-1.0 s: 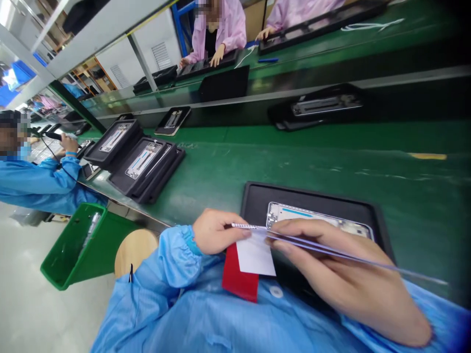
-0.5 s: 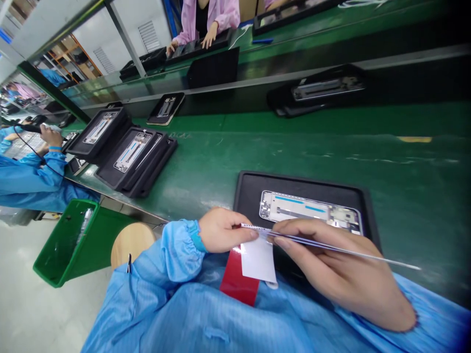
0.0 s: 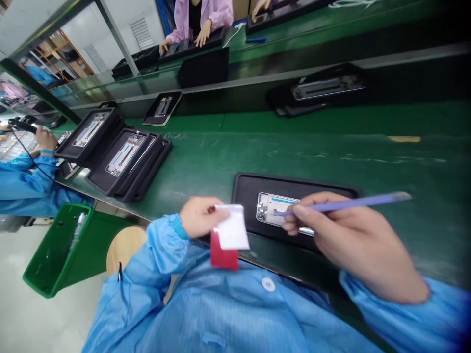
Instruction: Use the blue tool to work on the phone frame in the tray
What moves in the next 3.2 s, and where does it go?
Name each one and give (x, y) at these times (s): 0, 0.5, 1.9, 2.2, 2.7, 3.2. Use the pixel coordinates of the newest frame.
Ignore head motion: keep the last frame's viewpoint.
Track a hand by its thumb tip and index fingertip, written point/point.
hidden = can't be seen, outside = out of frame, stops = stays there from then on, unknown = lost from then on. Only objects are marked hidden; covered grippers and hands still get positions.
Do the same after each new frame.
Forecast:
blue plastic pry tool: (346, 204) (297, 194) (297, 226) (304, 213) (302, 209) (302, 214)
white and red sticker sheet: (230, 233) (187, 183) (189, 184) (190, 185) stops
left hand: (228, 212)/(225, 213) (181, 176)/(179, 172) (183, 179)/(179, 172) stops
right hand: (288, 200)/(288, 214) (268, 196)/(273, 205) (268, 217)/(266, 217) (274, 210)/(274, 209) stops

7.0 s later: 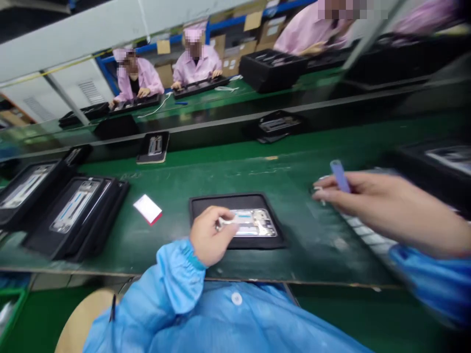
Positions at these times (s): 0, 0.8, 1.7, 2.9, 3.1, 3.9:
blue plastic pry tool: (340, 178) (255, 211) (237, 211) (244, 216) (248, 215) (267, 210)
left hand: (235, 223)/(233, 218) (237, 221)/(233, 214) (216, 215)/(215, 205) stops
right hand: (295, 199)/(298, 198) (244, 215)/(241, 216) (239, 208)/(239, 211) (253, 211)/(246, 210) unknown

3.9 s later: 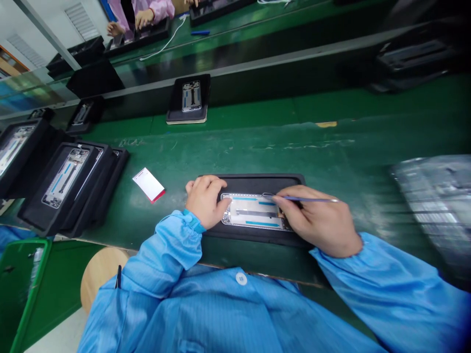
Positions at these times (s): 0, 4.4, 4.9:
blue plastic pry tool: (303, 200) (433, 143) outside
silver phone frame with blue strips: (256, 212) (282, 221) (282, 221)
left hand: (227, 198)/(226, 186) (208, 205)/(217, 200) (217, 204)/(225, 201)
right hand: (275, 196)/(273, 198) (426, 138)/(448, 139) outside

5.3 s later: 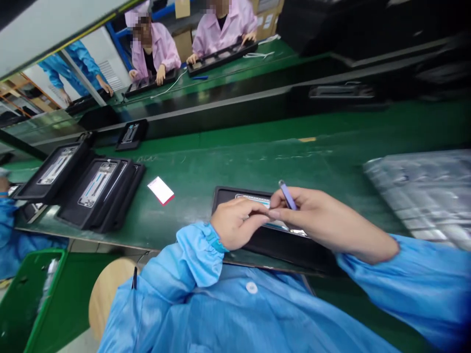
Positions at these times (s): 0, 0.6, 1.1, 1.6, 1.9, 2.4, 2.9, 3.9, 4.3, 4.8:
blue plastic pry tool: (288, 196) (297, 202) (299, 203) (278, 214) (276, 214) (277, 207) (283, 187) (283, 200) (289, 220) (283, 221)
left hand: (269, 215)/(270, 213) (276, 196)/(278, 195) (274, 195)/(276, 195) (259, 209)/(265, 198) (258, 209)/(265, 199) (258, 209)/(265, 198) (256, 210)/(262, 187) stops
right hand: (261, 211)/(272, 214) (291, 194)/(272, 197) (293, 198)/(281, 199) (283, 208)/(279, 205) (282, 207)/(277, 205) (287, 203)/(278, 202) (275, 193)/(277, 196) (281, 200)/(277, 201) (287, 212)/(281, 205) (286, 213)/(277, 204)

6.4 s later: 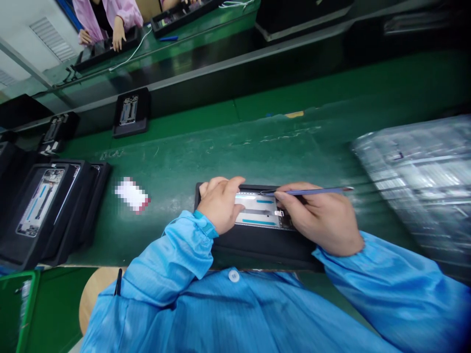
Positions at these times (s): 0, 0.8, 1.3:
blue plastic pry tool: (313, 191) (294, 201) (307, 197)

